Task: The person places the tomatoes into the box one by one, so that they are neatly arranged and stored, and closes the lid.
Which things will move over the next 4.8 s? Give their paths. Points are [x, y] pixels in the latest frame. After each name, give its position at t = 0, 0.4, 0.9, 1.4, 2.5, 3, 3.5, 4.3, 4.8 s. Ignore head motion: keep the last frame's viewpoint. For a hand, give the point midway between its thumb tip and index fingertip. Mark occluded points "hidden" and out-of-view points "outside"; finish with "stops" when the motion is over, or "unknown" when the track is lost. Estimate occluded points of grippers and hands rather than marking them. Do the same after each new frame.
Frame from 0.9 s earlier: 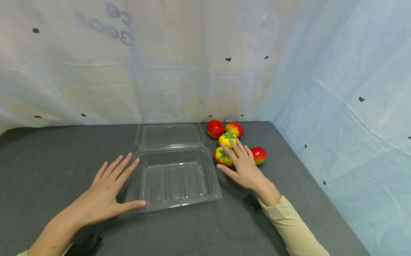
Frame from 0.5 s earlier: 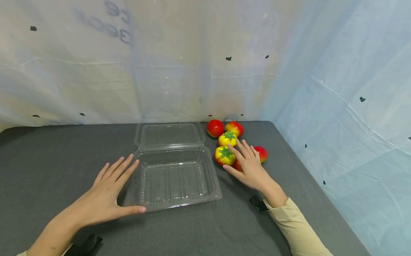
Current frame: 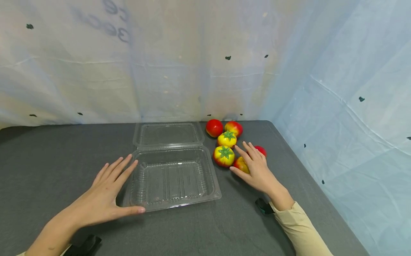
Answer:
yellow-red tomato with green stem: [242, 165] [242, 165] [242, 165] [242, 165] [242, 169] [241, 169] [243, 166] [244, 159] [239, 156]
right hand: [231, 159] [235, 163] [238, 167] [241, 170] [237, 171] [236, 173] [239, 171] [239, 165] [234, 161]

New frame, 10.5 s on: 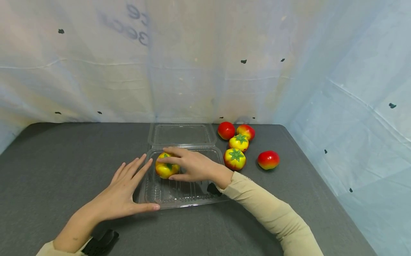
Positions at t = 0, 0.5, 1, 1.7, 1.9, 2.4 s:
right hand: [161, 171] [157, 173] [157, 174] [165, 165] [168, 162] [174, 156]

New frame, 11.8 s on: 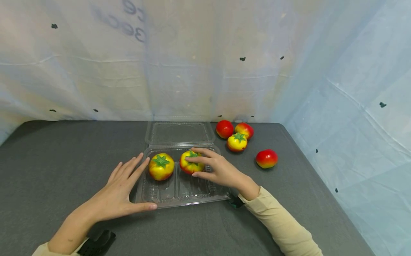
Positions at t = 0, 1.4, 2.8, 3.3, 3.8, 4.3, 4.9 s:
right hand: [188, 169] [184, 169] [203, 157] [215, 152] [223, 150] [228, 149] [230, 149]

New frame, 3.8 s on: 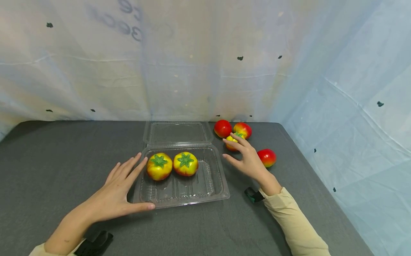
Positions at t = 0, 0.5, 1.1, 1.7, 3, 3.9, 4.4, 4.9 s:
yellow-red tomato with green stem: [235, 142] [235, 142] [235, 142] [235, 142] [232, 144] [231, 145] [229, 142] [226, 142]

